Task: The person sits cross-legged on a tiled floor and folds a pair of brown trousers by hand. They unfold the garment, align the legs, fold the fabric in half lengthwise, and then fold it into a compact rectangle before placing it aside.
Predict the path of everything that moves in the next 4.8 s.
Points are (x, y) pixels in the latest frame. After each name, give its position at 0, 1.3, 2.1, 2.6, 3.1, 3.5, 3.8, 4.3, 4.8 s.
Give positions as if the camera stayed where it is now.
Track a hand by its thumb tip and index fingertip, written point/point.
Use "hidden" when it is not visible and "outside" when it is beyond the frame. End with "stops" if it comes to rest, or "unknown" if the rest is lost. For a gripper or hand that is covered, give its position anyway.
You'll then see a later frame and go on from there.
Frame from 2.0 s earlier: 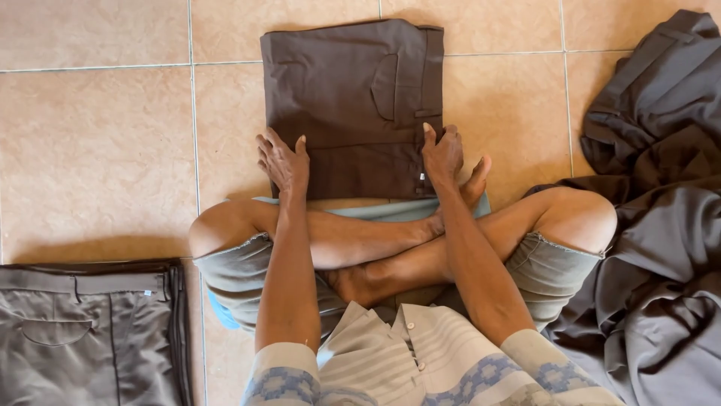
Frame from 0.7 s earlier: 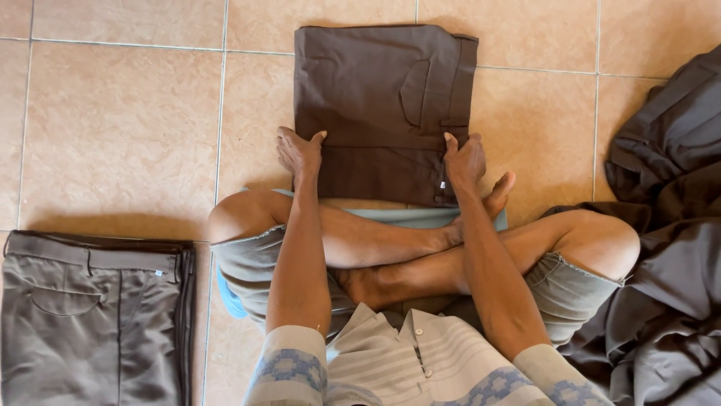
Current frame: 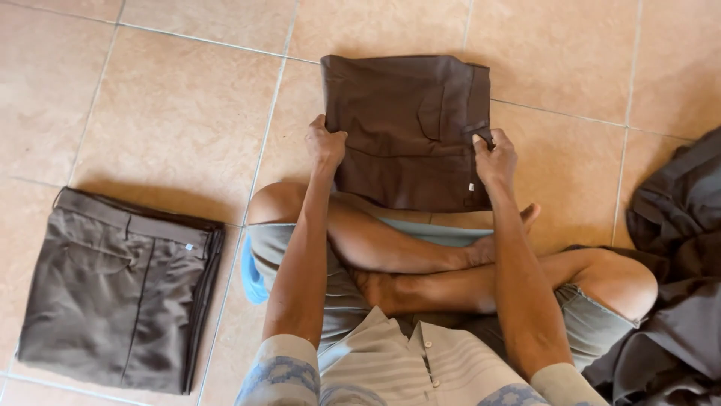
brown trousers: (408, 133) (299, 158) (373, 147) (390, 139) (123, 260) stops
left hand: (349, 136)/(327, 119) (246, 189)/(238, 193) (326, 176)/(293, 155) (363, 176)/(335, 147) (316, 184)/(279, 164) (226, 209)/(171, 198) (282, 167)/(229, 138) (602, 189)/(598, 119) outside
right hand: (477, 138)/(482, 139) (401, 114)/(408, 113) (454, 185)/(477, 157) (448, 191)/(477, 163) (396, 171)/(420, 138) (313, 141)/(333, 94) (409, 143)/(441, 112) (648, 274)/(716, 283) outside

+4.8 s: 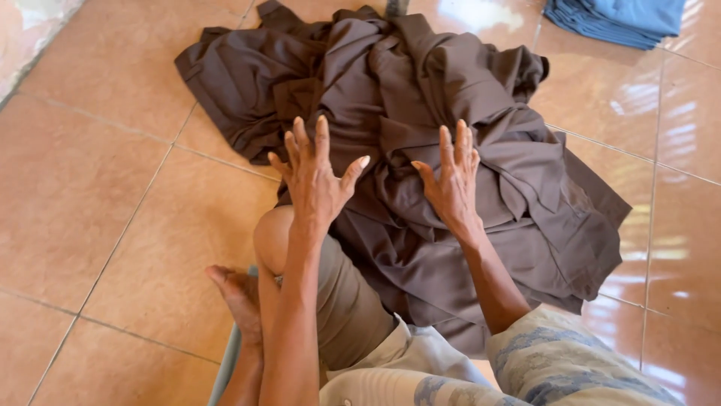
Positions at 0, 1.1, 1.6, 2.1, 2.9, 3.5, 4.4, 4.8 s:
brown trousers: (456, 107) (458, 108) (449, 135) (407, 124) (169, 217) (128, 358) outside outside
left hand: (367, 160)/(321, 120) (438, 154)/(398, 126) (389, 203)/(365, 180) (285, 194)/(281, 158) outside outside outside (194, 377)/(159, 395)
right hand: (413, 165)/(445, 127) (429, 173)/(453, 164) (367, 251)/(382, 244) (400, 203)/(445, 147) (202, 159)/(202, 131) (195, 380)/(147, 371) outside/(171, 378) (163, 288)/(168, 274)

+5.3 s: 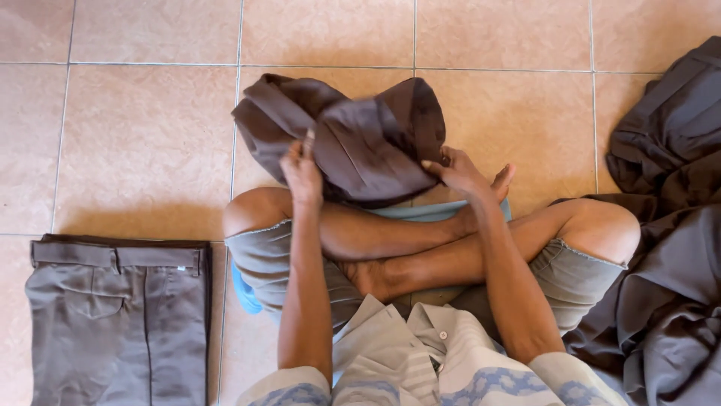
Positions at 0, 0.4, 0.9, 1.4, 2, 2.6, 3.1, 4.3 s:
brown trousers: (344, 138) (366, 128) (362, 132) (357, 129) (360, 129) (362, 128) (359, 126) (389, 143)
left hand: (311, 138)/(317, 149) (337, 57)/(312, 58) (383, 159)/(373, 161) (376, 146)/(366, 168) (385, 152)/(373, 173) (380, 151)/(377, 159) (412, 161)/(406, 155) (465, 134)/(472, 126)
right hand: (425, 162)/(431, 163) (456, 167)/(466, 191) (425, 196)/(445, 176) (403, 183)/(424, 170) (426, 164)/(441, 162) (432, 167)/(437, 148) (428, 166)/(436, 134) (468, 159)/(464, 162)

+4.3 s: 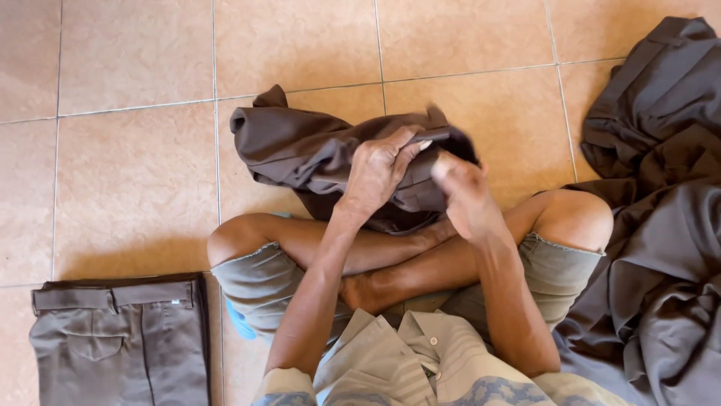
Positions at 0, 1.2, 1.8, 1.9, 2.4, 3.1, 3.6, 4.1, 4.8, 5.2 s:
brown trousers: (349, 158) (306, 139) (339, 149) (345, 149) (367, 148) (361, 145) stops
left hand: (421, 141)/(426, 132) (224, 133)/(225, 140) (191, 167)/(193, 172) (196, 166)/(198, 170) (190, 171)/(189, 181) (180, 169)/(183, 177) (186, 171)/(189, 178) (183, 175)/(186, 183) stops
right hand: (425, 165)/(422, 168) (354, 229)/(365, 183) (476, 153)/(479, 131) (444, 160)/(442, 134) (518, 127)/(523, 113) (441, 158)/(454, 139) (471, 175)/(476, 168) (421, 184)/(420, 172) (411, 196)/(407, 180) (422, 184)/(421, 178)

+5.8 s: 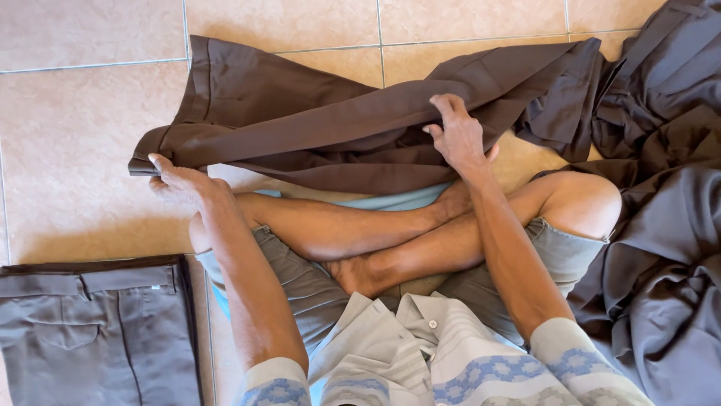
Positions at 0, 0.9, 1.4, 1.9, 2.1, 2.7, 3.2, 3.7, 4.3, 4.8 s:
brown trousers: (360, 122) (356, 124) (366, 113) (379, 117) (382, 117) (349, 122) (342, 83) (332, 109) (315, 107) (328, 107)
left hand: (155, 155)/(154, 166) (156, 158)/(154, 172) (162, 157)/(159, 167) (256, 116)/(224, 112) (443, 152)/(430, 98) (254, 123)/(255, 108) (210, 57)/(215, 50) (237, 179)/(238, 156) (303, 167)/(295, 140) (313, 159)/(298, 127)
right hand: (428, 131)/(434, 102) (473, 138)/(464, 127) (481, 138)/(474, 133) (465, 129)/(459, 126) (467, 125)/(457, 125) (454, 122)/(452, 121) (524, 56)/(519, 22) (448, 144)/(443, 144) (471, 122)/(488, 121) (497, 113)/(514, 107)

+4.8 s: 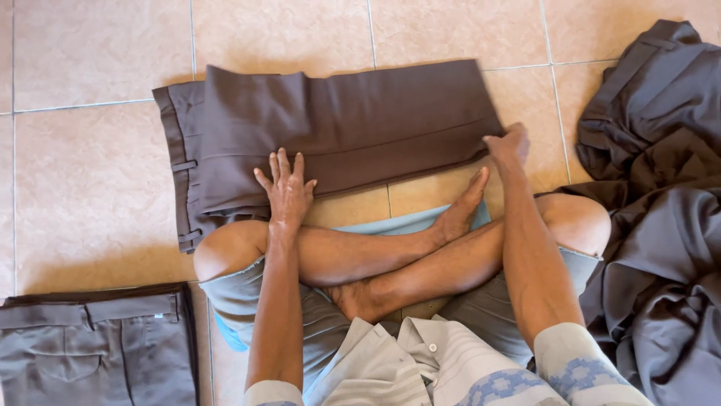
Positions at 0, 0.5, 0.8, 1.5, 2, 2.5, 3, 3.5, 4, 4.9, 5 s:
brown trousers: (327, 135) (325, 137) (323, 136) (326, 136) (322, 141) (327, 136) (327, 145) (325, 141) (329, 143) (288, 144) (290, 145)
left hand: (312, 185)/(299, 155) (326, 198)/(326, 181) (322, 195)/(325, 191) (334, 192)/(338, 190) (329, 194)/(326, 194) (294, 175)/(269, 159) (318, 174)/(278, 153) (335, 199)/(335, 186) (349, 200)/(348, 198) (354, 203)/(352, 189) (356, 203)/(352, 189)
right hand: (488, 138)/(504, 132) (486, 143)/(494, 146) (485, 148)/(492, 147) (485, 150)/(492, 146) (477, 146)/(480, 145) (494, 138)/(502, 143) (495, 151)/(506, 150) (497, 141)/(506, 148) (496, 142)/(506, 147) (410, 150)/(430, 151) (415, 151)/(425, 150)

